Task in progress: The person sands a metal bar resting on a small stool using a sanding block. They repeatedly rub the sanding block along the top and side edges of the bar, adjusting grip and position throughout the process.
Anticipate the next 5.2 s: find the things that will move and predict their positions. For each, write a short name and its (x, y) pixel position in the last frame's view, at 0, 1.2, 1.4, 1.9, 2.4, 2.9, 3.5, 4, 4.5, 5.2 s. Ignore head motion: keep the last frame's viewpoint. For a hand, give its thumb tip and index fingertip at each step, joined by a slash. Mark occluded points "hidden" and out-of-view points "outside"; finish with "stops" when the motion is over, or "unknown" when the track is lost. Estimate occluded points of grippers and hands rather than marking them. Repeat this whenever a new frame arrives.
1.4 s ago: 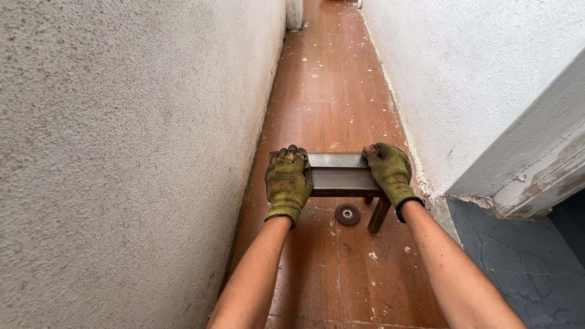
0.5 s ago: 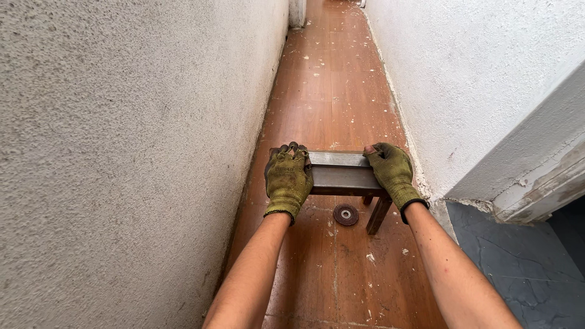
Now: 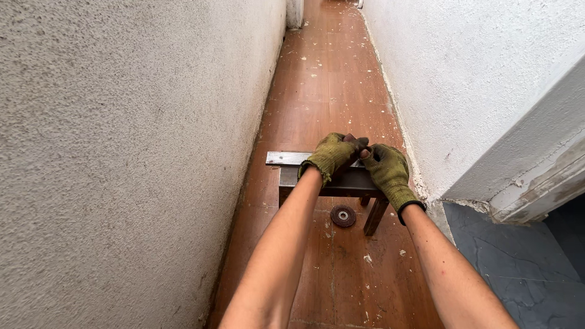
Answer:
brown sanding block: (352, 149) (268, 153) (264, 153) (274, 156) (261, 154) (261, 155) (252, 155) (256, 152) (279, 158) (277, 162)
left hand: (360, 143)/(350, 143) (293, 165)/(285, 156) (290, 165)/(288, 160) (302, 165)/(299, 159) (288, 157)/(287, 154) (285, 170)/(287, 163) (259, 175)/(273, 158) (274, 166)/(279, 157) (297, 175)/(304, 164) (299, 177)/(300, 167)

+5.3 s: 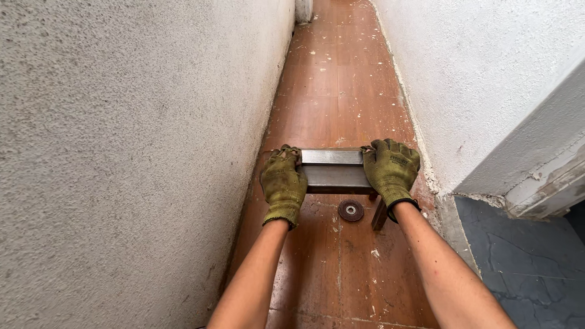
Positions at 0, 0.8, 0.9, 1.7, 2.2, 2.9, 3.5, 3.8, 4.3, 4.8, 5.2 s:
brown sanding block: (277, 154) (276, 152) (272, 152) (300, 155) (342, 161) (397, 169) (397, 166) (408, 157) (370, 145) (405, 143) (389, 144)
left hand: (299, 166)/(299, 161) (296, 162)/(300, 157) (295, 165)/(296, 158) (319, 177)/(328, 158) (313, 153)/(311, 151) (340, 168)/(331, 147) (328, 160)/(325, 155) (325, 155)/(327, 150) (337, 155)/(326, 149) stops
right hand: (366, 151)/(375, 146) (368, 150)/(377, 146) (368, 148)/(376, 145) (366, 152)/(376, 144) (368, 150)/(377, 143) (397, 181)/(408, 166) (395, 183)/(394, 153) (399, 165)/(394, 146) (367, 156)/(358, 141) (391, 166)/(374, 141) (376, 153)/(376, 145)

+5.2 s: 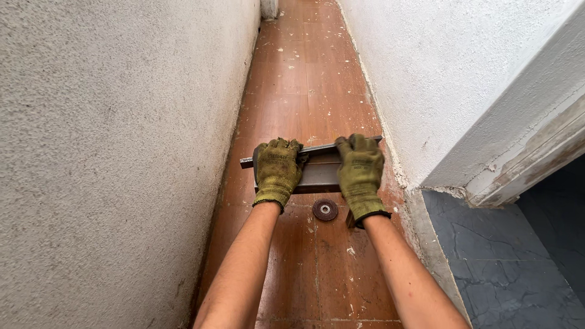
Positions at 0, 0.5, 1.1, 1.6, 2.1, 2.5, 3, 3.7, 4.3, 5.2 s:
brown sanding block: (358, 143) (347, 152) (333, 146) (354, 138) (348, 144) (330, 150) (314, 151) (333, 153) (345, 151) (334, 153)
right hand: (347, 153)/(346, 145) (335, 168)/(326, 152) (331, 167)/(313, 149) (349, 160)/(327, 137) (332, 157)/(321, 143) (341, 150)/(325, 139) (326, 174)/(316, 149) (343, 162)/(327, 146) (357, 154)/(345, 142) (340, 157)/(337, 143)

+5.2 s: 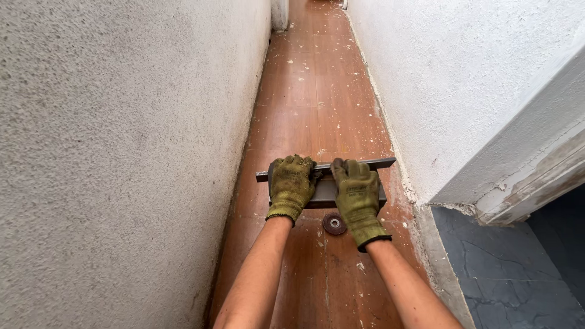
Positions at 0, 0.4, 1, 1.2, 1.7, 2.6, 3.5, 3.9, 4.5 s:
brown sanding block: (346, 168) (350, 168) (331, 168) (328, 170) (337, 168) (346, 168) (326, 170) (357, 165) (329, 170)
right hand: (351, 172)/(349, 159) (361, 174)/(349, 161) (338, 178)/(346, 167) (338, 185)/(330, 166) (347, 183)/(337, 162) (348, 176)/(340, 161) (351, 182)/(347, 159) (351, 176)/(349, 156) (341, 186)/(328, 165)

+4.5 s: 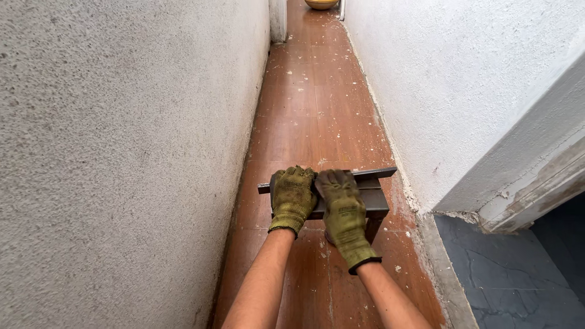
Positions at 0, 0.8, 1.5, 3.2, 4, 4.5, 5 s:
flat steel bar: (326, 178) (326, 176) (327, 174) (348, 180) stops
brown sanding block: (329, 178) (339, 175) (310, 177) (324, 188) (304, 190) stops
left hand: (314, 184)/(311, 175) (318, 183)/(311, 173) (293, 189)/(283, 178) (311, 190)/(305, 179) (295, 185)/(291, 176) (295, 182)/(293, 176) (294, 187)/(292, 178)
right hand: (342, 193)/(328, 172) (348, 195)/(344, 175) (313, 190)/(299, 175) (335, 209)/(331, 179) (323, 204)/(304, 176) (312, 201)/(306, 176) (319, 206)/(308, 178)

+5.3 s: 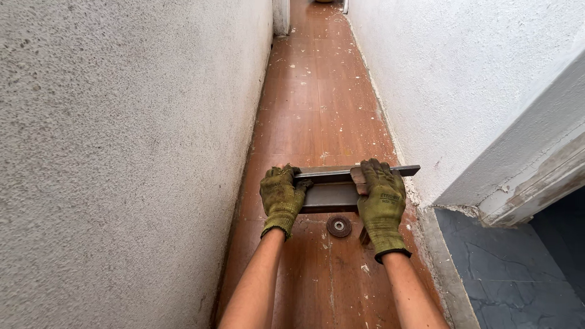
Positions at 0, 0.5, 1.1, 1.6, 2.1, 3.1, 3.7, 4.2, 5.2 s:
brown sanding block: (361, 180) (339, 183) (361, 177) (381, 171) (343, 186) (348, 175) (373, 172) (386, 172) (389, 176)
right hand: (365, 191)/(359, 162) (346, 188)/(341, 166) (368, 194)/(363, 164) (378, 180)/(374, 163) (361, 194)/(353, 167) (344, 190)/(339, 162) (380, 187)/(380, 158) (384, 184)/(389, 165) (398, 182)/(407, 158)

